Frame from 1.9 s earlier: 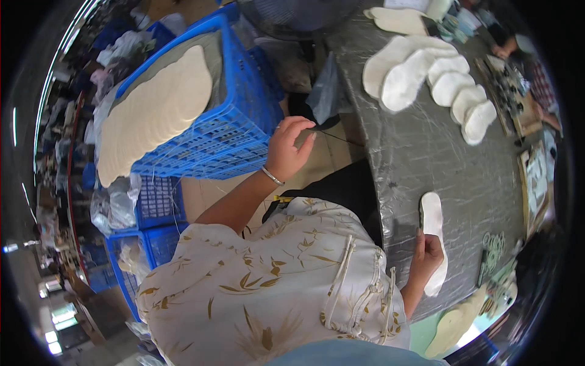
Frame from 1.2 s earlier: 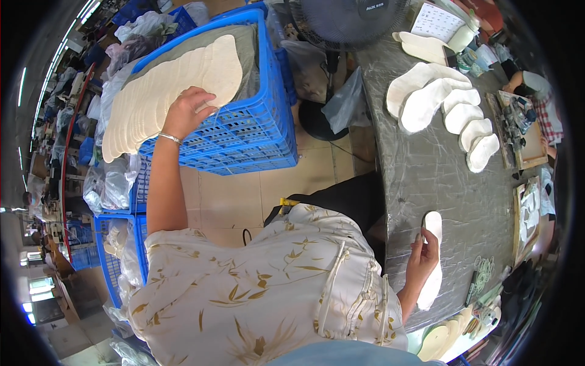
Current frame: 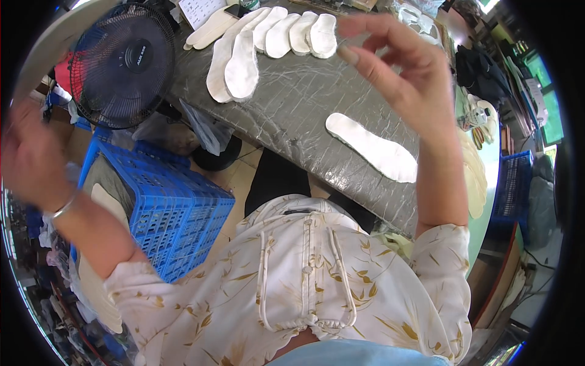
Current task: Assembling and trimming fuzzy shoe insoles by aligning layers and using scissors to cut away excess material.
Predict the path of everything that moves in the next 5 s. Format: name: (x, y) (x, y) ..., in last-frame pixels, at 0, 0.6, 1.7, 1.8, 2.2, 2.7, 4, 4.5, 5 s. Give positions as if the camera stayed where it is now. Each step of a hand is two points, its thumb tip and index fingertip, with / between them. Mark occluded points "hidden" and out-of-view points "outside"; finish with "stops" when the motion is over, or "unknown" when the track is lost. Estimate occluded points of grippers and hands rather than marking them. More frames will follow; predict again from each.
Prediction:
beige insole marked L: (111, 187) (431, 156) (396, 136) (391, 141) (377, 142) (373, 133) (378, 134) (380, 144) (382, 147)
right hand: (347, 60)/(346, 39) (460, 151)/(467, 145) (452, 179)/(453, 177) (447, 187)/(447, 187) (432, 193)/(432, 195) (435, 185)/(435, 187) (426, 189)/(426, 190) (419, 185)/(417, 186) (417, 187)/(417, 185)

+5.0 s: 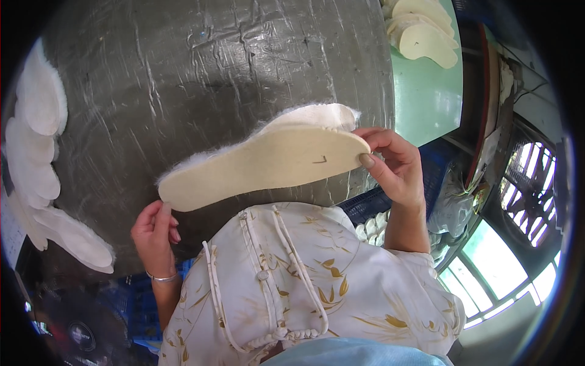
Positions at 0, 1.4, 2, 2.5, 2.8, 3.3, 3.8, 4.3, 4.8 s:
beige insole marked L: (267, 164) (264, 165) (246, 177) (238, 176) (240, 175) (242, 170) (241, 166) (219, 145) (215, 143)
left hand: (164, 205)/(166, 200) (184, 204)/(178, 179) (161, 211)/(164, 206) (160, 218)/(163, 214) (159, 217)/(162, 213) (156, 216)/(159, 213) (153, 213)/(156, 210) (145, 204)/(145, 200) (127, 213)/(115, 188)
right hand: (366, 158)/(365, 150) (398, 166)/(400, 150) (354, 160)/(353, 149) (342, 140)/(340, 133) (340, 141)/(337, 131) (331, 135)/(327, 131) (325, 130)/(325, 124) (380, 118)/(376, 109) (375, 112)/(371, 103)

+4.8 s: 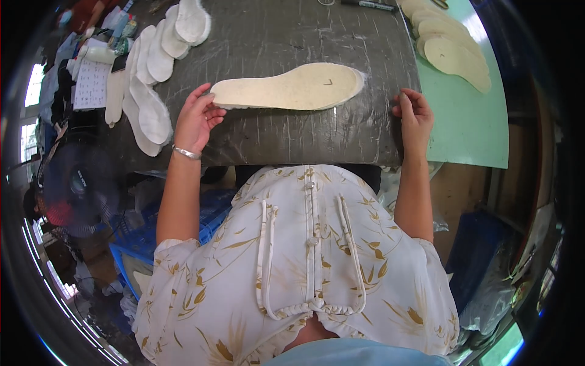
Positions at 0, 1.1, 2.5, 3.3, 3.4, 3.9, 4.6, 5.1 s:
beige insole marked L: (286, 90) outside (144, 62) (165, 58) (174, 52) (195, 54) (282, 84) (263, 82)
white fuzzy insole: (292, 106) outside (177, 84) (201, 66) (211, 63) (224, 71) (358, 77) (345, 77)
left hand: (209, 96)/(209, 87) outside (100, 70)/(103, 53) (133, 67)/(129, 52) (141, 60)/(138, 45) (159, 54)/(159, 37) (208, 83)/(204, 78) (330, 87)/(317, 71)
right hand: (403, 96)/(401, 91) outside (225, 9)/(207, 27) (238, 58)/(235, 68) (241, 51)/(235, 61) (256, 51)/(249, 55) (345, 84)/(341, 81) (341, 81)/(333, 78)

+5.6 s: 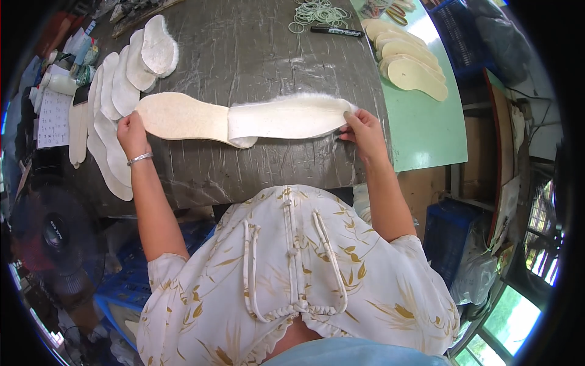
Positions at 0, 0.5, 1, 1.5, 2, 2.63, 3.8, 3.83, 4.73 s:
beige insole marked L: (190, 119) (110, 136) (199, 131) (270, 142) (299, 112) stops
white fuzzy insole: (288, 118) (303, 98) stops
left hand: (135, 111)/(137, 114) (59, 149)/(61, 146) (233, 143)/(220, 129) (203, 151)/(204, 141) (203, 92)/(209, 86) (211, 87)/(207, 77) (220, 98)/(215, 86) (220, 98)/(214, 87) (231, 100)/(225, 88)
right hand: (347, 112)/(345, 116) (367, 110)/(369, 114) (230, 122)/(225, 116) (337, 129)/(325, 118) (364, 127)/(361, 129) (362, 124)/(360, 129) (365, 128)/(363, 129) (365, 127)/(363, 129) (370, 129)/(368, 131)

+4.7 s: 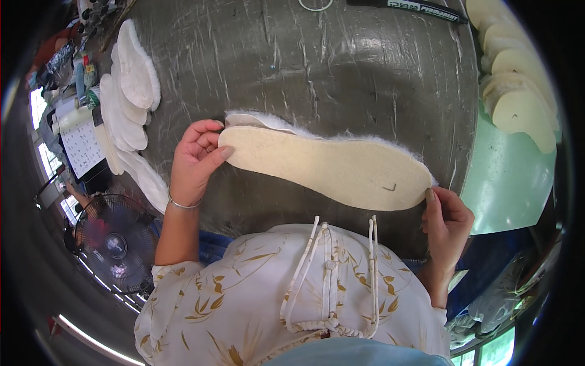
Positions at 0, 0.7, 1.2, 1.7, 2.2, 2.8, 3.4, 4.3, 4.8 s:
beige insole marked L: (326, 167) (330, 165) (327, 162) (326, 155) (333, 141) (339, 129) (359, 132) (316, 126) (320, 133)
white fuzzy insole: (324, 138) (324, 138) (324, 138) (324, 138) (236, 114) (236, 96) (229, 95) hidden hidden
left hand: (228, 149)/(220, 124) (233, 144)/(227, 121) (238, 139)/(225, 120) (233, 134)/(208, 114) (237, 126)/(242, 125) (234, 106)/(242, 103) (226, 104)/(232, 100) (250, 100)/(261, 90) (252, 109)/(267, 99)
right hand: (431, 194)/(428, 193) (431, 192)/(428, 190) (432, 191)/(429, 190) (435, 186)/(432, 185) (438, 174)/(434, 174) (447, 173)/(451, 176) (271, 142)/(271, 74) (273, 108)/(292, 58) (299, 118)/(309, 77)

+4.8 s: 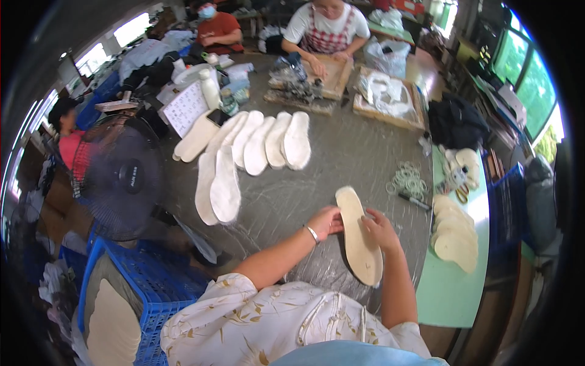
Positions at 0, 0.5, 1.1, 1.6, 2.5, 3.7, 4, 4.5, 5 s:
beige insole marked L: (358, 236) (342, 227) (336, 229) (356, 223) (370, 199) (373, 198) (375, 206) (378, 217) (383, 226)
white fuzzy insole: hidden (353, 214) (349, 223) (368, 215) (368, 229) (372, 223) (373, 230) (383, 232) (390, 240)
left hand: (340, 208)/(345, 209) (320, 194)/(331, 189) (310, 188)/(319, 188) (317, 189)/(307, 178) (353, 212)/(370, 196) (364, 197)/(370, 189) (372, 209)/(374, 198) (366, 206)/(372, 199) (353, 202)/(361, 194)
right hand: (364, 219)/(367, 211) (374, 258)/(379, 242) (361, 268)/(365, 258) (376, 251)/(378, 247) (390, 206)/(387, 198) (383, 216)/(384, 210) (382, 219)/(383, 213) (389, 235)/(390, 227) (392, 244)/(397, 235)

